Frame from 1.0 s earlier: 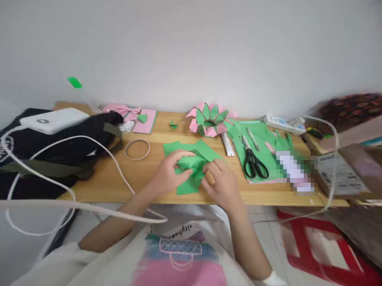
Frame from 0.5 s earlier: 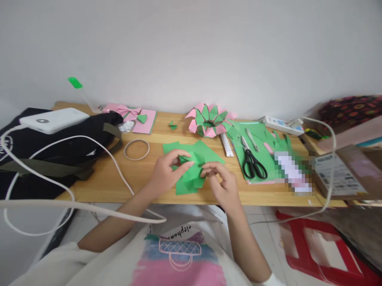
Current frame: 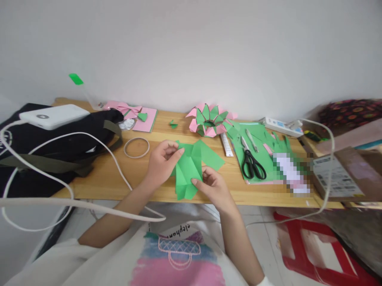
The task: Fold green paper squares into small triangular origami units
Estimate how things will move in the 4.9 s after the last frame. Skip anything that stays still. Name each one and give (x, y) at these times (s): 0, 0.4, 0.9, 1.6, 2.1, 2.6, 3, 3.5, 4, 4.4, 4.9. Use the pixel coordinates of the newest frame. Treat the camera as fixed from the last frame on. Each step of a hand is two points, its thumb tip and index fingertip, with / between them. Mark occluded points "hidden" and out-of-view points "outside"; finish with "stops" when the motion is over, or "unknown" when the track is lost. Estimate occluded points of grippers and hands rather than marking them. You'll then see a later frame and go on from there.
folded green origami paper: (188, 171) (187, 170) (200, 156) (202, 161) (206, 162) (202, 172) (202, 172) (200, 172) (203, 162) (197, 167) (200, 170)
left hand: (184, 150)/(178, 151) (186, 147)/(179, 143) (197, 164)/(190, 159) (190, 165)/(189, 159) (186, 171)/(198, 166) (182, 170)/(199, 167) (184, 172)/(198, 165) (199, 181)/(202, 164) (196, 168)/(196, 159) (194, 163)/(190, 162) (194, 161)/(189, 163)
right hand: (191, 179)/(195, 178) (189, 180)/(196, 182) (204, 163)/(202, 172) (203, 163)/(203, 167) (204, 168)/(196, 162) (204, 177)/(197, 171) (205, 176)/(199, 170) (202, 173)/(198, 169) (197, 172)/(192, 164) (199, 170)/(190, 162) (211, 163)/(211, 155)

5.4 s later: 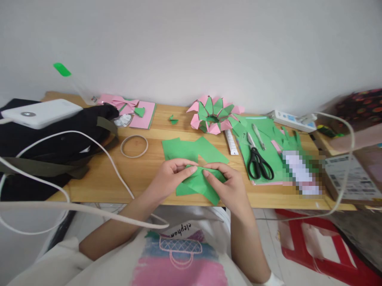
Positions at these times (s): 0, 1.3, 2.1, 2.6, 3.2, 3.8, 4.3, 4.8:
folded green origami paper: (201, 182) (201, 185) (200, 186) (198, 179) (197, 157) (195, 145) (196, 142) (195, 148)
left hand: (201, 169)/(198, 167) (200, 170)/(200, 171) (200, 171)/(196, 173) (198, 163)/(195, 169) (197, 150)/(195, 153) (195, 142)/(193, 144) (202, 152)/(195, 157) (199, 159)/(195, 164)
right hand: (204, 171)/(202, 169) (204, 172)/(202, 173) (201, 172)/(199, 174) (200, 165)/(200, 169) (203, 151)/(203, 157) (202, 145)/(204, 152) (195, 152)/(199, 164) (202, 151)/(202, 139)

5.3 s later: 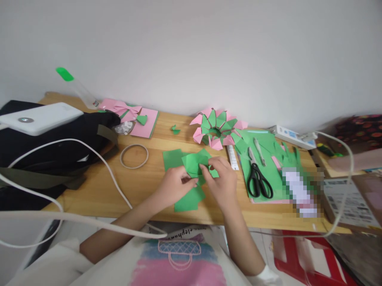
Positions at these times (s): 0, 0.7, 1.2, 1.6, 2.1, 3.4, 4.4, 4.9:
folded green origami paper: (196, 164) (198, 170) (196, 175) (195, 177) (197, 174) (195, 170) (196, 175) (197, 176)
left hand: (198, 181)/(196, 179) (193, 174)/(198, 166) (191, 179)/(201, 164) (188, 185)/(202, 162) (197, 191)/(204, 162) (190, 164)/(192, 166) (196, 170)/(196, 171) (196, 171)/(194, 173)
right hand: (203, 165)/(204, 170) (204, 169)/(199, 168) (202, 181)/(196, 170) (201, 183)/(194, 175) (202, 177)/(194, 170) (205, 165)/(211, 151) (203, 167)/(205, 169) (207, 165)/(209, 180)

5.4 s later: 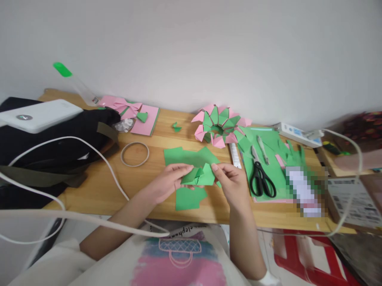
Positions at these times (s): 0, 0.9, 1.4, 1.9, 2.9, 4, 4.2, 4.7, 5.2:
left hand: (198, 169)/(198, 173) (200, 169)/(197, 173) (199, 170)/(199, 174) (200, 172)/(202, 175) (204, 174)/(203, 177) (206, 174)/(206, 176) (205, 173)/(205, 177) (206, 176)/(205, 181) (199, 171)/(196, 179)
right hand: (211, 165)/(211, 177) (221, 180)/(215, 179) (214, 178)/(213, 176) (211, 177)/(209, 170) (212, 180)/(210, 175) (212, 182)/(210, 176) (211, 182)/(210, 175) (206, 178)/(209, 180) (208, 176)/(211, 181)

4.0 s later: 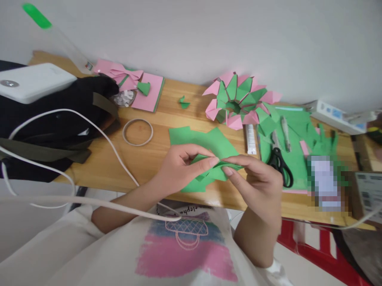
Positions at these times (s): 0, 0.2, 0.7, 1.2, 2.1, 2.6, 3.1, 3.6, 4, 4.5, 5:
folded green origami paper: (216, 168) (216, 168) (214, 169) (213, 170) (211, 168) (204, 157) (199, 152) stops
thin roll of tape: (138, 132) (138, 132) (138, 132) (138, 132) (138, 132) (138, 132) (137, 131) (188, 176) (198, 206) (190, 229) (185, 232)
left hand: (218, 160)/(218, 163) (217, 159)/(216, 163) (217, 162)/(216, 169) (210, 156)/(206, 165) (203, 157)/(202, 150) (198, 146)/(196, 148) (147, 142)/(148, 144) (176, 183)/(176, 183) (183, 206)/(188, 213) (193, 216)/(207, 181) (200, 215)/(201, 190)
right hand: (224, 169)/(223, 163) (223, 169)/(224, 163) (218, 165)/(221, 167) (220, 162)/(224, 169) (220, 164)/(216, 166) (217, 167)/(213, 164) (211, 158)/(209, 152) (207, 157)/(199, 142) (221, 179)/(212, 168) (206, 212)/(195, 192) (206, 210)/(201, 212)

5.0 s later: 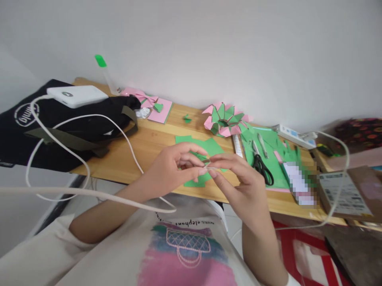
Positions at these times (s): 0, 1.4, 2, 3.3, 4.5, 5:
thin roll of tape: (202, 169) (208, 150) (207, 142) (194, 143) (151, 136) (151, 136)
black-handled scissors: (260, 164) (267, 168) (257, 178) (256, 166) (260, 165) (260, 165)
small snippet of white tape: hidden hidden hidden hidden (202, 153) (215, 153)
left hand: (208, 171)/(208, 158) (215, 149)/(217, 132) (215, 141)/(221, 127) (198, 140)/(208, 126) (202, 153)/(208, 140) (186, 149)/(191, 148)
right hand: (211, 170)/(209, 169) (265, 166)/(265, 175) (250, 204)/(234, 188) (254, 177)/(262, 182) (206, 150)/(203, 150) (219, 156)/(218, 156)

